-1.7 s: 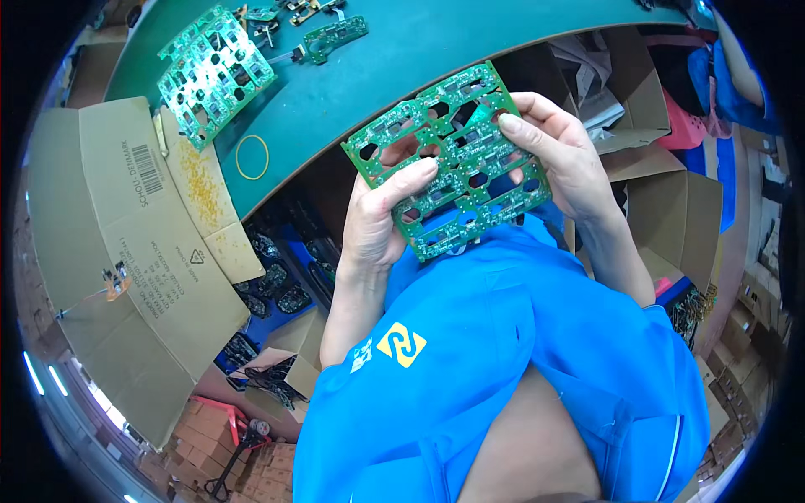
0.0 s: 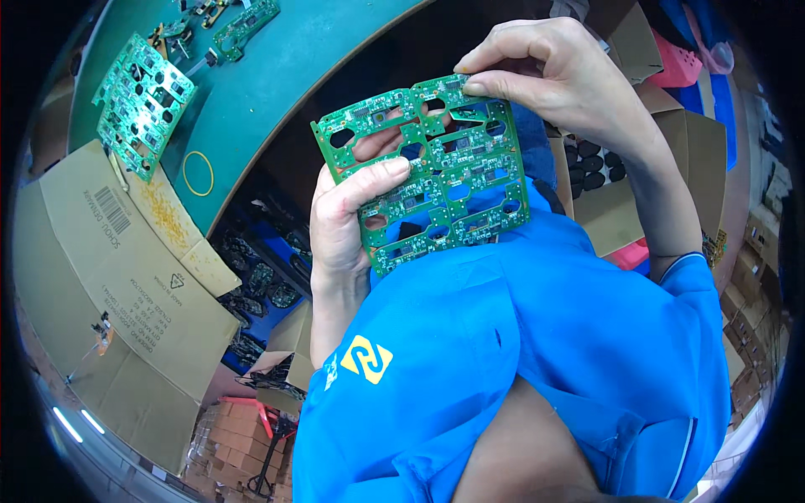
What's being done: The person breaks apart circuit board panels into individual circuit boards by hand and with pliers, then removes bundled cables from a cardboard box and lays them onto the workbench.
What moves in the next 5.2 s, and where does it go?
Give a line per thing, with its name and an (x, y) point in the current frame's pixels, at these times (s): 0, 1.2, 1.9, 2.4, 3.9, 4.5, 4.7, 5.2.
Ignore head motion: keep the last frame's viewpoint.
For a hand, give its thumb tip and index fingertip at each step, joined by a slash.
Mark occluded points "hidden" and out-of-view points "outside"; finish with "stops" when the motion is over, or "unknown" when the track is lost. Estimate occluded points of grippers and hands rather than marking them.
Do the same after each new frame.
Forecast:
green circuit board panel: (425, 174) (427, 163) (417, 154) (416, 147) (418, 159) (421, 159) (426, 161) (426, 153)
left hand: (399, 175)/(405, 118) (398, 168)/(399, 114) (403, 174)/(386, 111) (420, 173)/(399, 109) (407, 144)/(411, 107) (416, 144)/(420, 106) (417, 145)/(421, 107) (409, 138)/(415, 95)
right hand: (474, 91)/(469, 83) (482, 64)/(466, 58) (476, 83)/(469, 77) (468, 76)/(465, 76) (369, 102)/(350, 86) (379, 99)/(364, 88) (384, 97)/(368, 89) (407, 92)/(393, 87)

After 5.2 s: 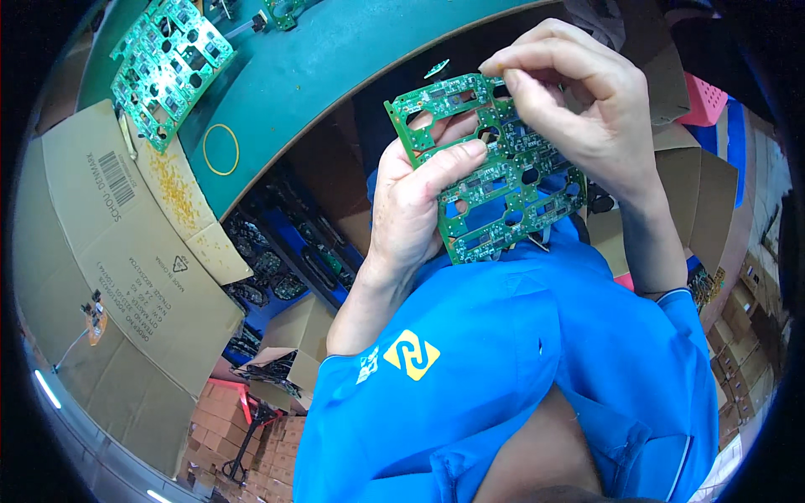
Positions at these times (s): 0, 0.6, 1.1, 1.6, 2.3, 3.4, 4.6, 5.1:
green circuit board panel: (491, 167) (471, 130) (473, 122) (475, 103) (486, 116) stops
left hand: (479, 150)/(485, 106) (488, 145)/(474, 99) (481, 130)/(469, 86) (490, 143)/(463, 75) (496, 128)/(488, 90) (496, 125)/(486, 85) (496, 131)/(489, 97) (495, 124)/(483, 84)
right hand: (484, 101)/(470, 93) (483, 96)/(481, 94) (503, 96)/(498, 92) (495, 102)/(494, 100) (498, 99)/(493, 89) (497, 97)/(489, 90) (485, 90)/(478, 82) (483, 91)/(477, 81)

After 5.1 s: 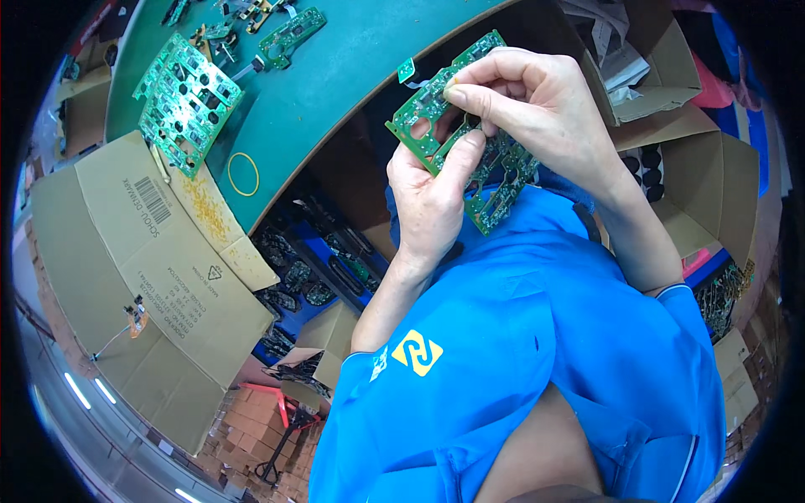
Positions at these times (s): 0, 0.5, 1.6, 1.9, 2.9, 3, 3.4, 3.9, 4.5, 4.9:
green circuit board panel: (462, 126) (464, 126) (463, 125) (459, 134) (457, 129) (456, 127) (470, 123) (470, 121) (464, 107) (469, 111)
left hand: (476, 131)/(462, 94) (483, 135)/(474, 108) (482, 134)/(466, 97) (479, 140)/(462, 99) (485, 147)/(464, 99) (481, 145)/(461, 100) (473, 145)/(449, 94) (468, 135)/(438, 81) (479, 137)/(456, 88) (434, 120)/(416, 67)
right hand: (459, 102)/(455, 92) (459, 98)/(453, 91) (466, 101)/(461, 93) (465, 95)/(460, 87) (472, 113)/(465, 102) (468, 113)/(464, 104) (515, 69)/(508, 51) (496, 86)/(477, 74) (471, 94)/(470, 86) (592, 96)/(582, 83)

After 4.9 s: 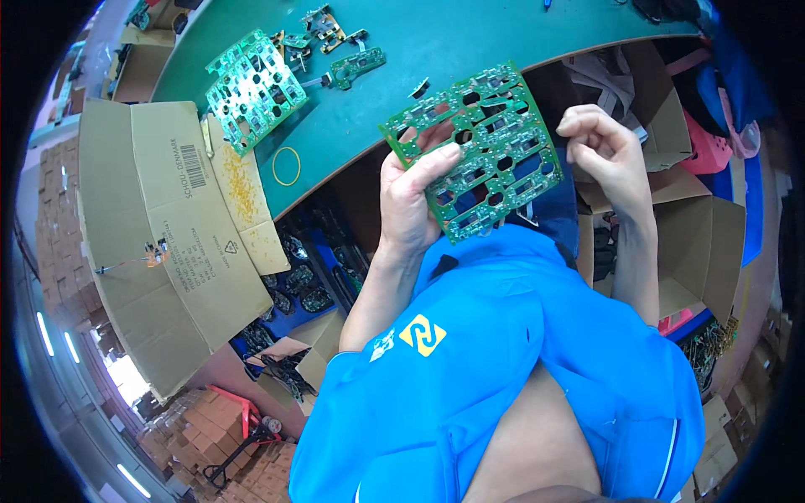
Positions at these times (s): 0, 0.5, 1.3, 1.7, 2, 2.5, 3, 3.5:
green circuit board panel: (475, 150) (479, 165) (480, 171) (472, 169) (432, 146) (333, 129) (298, 155) (329, 137)
left hand: (449, 152)/(443, 112) (459, 162)/(459, 126) (455, 163)/(457, 126) (443, 164)/(444, 124) (406, 151)/(399, 114) (309, 156)/(283, 125) (278, 182)/(266, 132) (298, 170)/(299, 124)
right hand: (570, 147)/(563, 137) (467, 107)/(461, 88) (487, 105)/(465, 93) (505, 104)/(492, 99) (483, 67)/(482, 63) (382, 24)/(384, 17) (334, 54)/(337, 65) (391, 42)/(384, 48)

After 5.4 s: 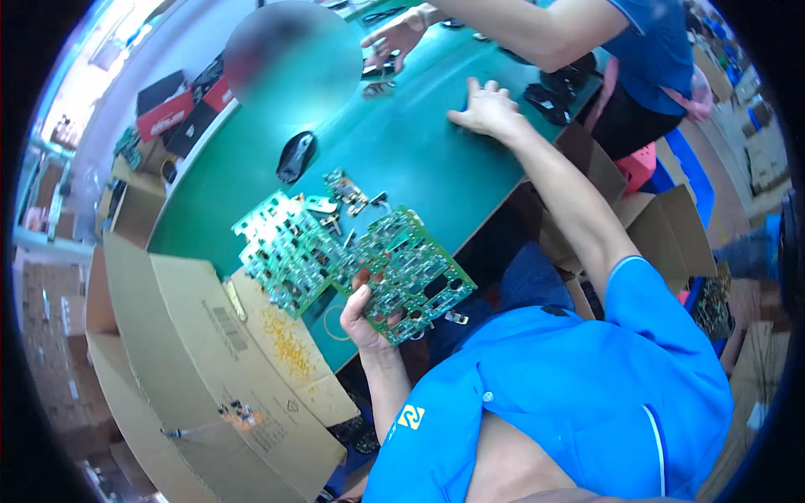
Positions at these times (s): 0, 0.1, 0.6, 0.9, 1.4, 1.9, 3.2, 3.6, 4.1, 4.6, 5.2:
green circuit board panel: (405, 273) (402, 274) (410, 282) (432, 289) (457, 283) (440, 274) (497, 275) (493, 269) (459, 236) (456, 260) (460, 250)
blue-handled cutting pliers: hidden (467, 108) (477, 145) (503, 249) (527, 242) (533, 215) (580, 172) (530, 211) (518, 213) (521, 212) (510, 208)
long green board edge strip: hidden hidden hidden hidden (500, 249) (511, 217) hidden hidden hidden hidden hidden
left hand: (359, 294)/(358, 263) (361, 294)/(361, 263) (372, 296)/(370, 272) (390, 305)/(391, 282) (422, 301)/(421, 277) (411, 296)/(408, 269) (469, 262)/(477, 247) (447, 222)/(475, 216) (453, 265)/(443, 247) (441, 276)/(426, 266) (450, 261)/(432, 252)
right hand: (445, 118)/(472, 91) (462, 128)/(477, 89) (482, 156)/(464, 146) (509, 262)/(481, 248) (534, 264)/(506, 254) (536, 233)/(511, 225) (572, 192)/(559, 172) (524, 233)/(497, 214) (509, 228)/(491, 205) (524, 229)/(493, 211) (516, 224)/(496, 201)

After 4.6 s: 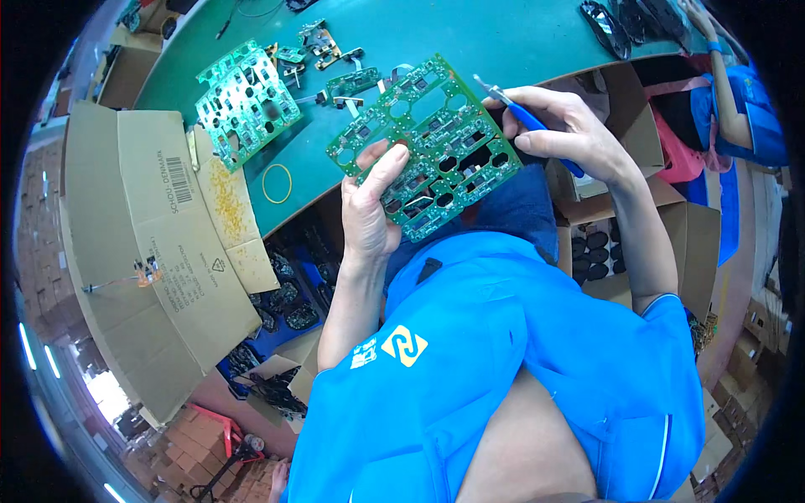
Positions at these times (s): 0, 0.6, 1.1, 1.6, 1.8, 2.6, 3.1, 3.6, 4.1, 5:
green circuit board panel: (425, 147) (432, 135) (446, 133) (443, 122) (428, 117) (627, 96) (562, 128) (464, 125) (475, 133) (476, 133)
blue-handled cutting pliers: (523, 117) (512, 108) (544, 121) (526, 113) (567, 101) (618, 206) (644, 129) (508, 20) (513, 26) (513, 26)
short green board edge strip: hidden hidden (488, 77) (489, 64) (538, 46) hidden hidden hidden hidden hidden
left hand: (396, 159)/(388, 143) (413, 144)/(398, 129) (409, 133)/(405, 123) (428, 128)/(416, 116) (403, 116)/(402, 106) (610, 109)/(602, 91) (554, 117)/(552, 110) (444, 120)/(450, 110) (462, 118)/(466, 114) (465, 117)/(467, 117)
right hand: (522, 140)/(492, 106) (515, 131)/(501, 96) (541, 143)/(507, 117) (528, 130)/(517, 103) (559, 121)/(541, 102) (618, 197)/(607, 190) (629, 128)/(629, 110) (516, 31)/(516, 17) (502, 102)/(492, 96) (497, 110)/(497, 107)

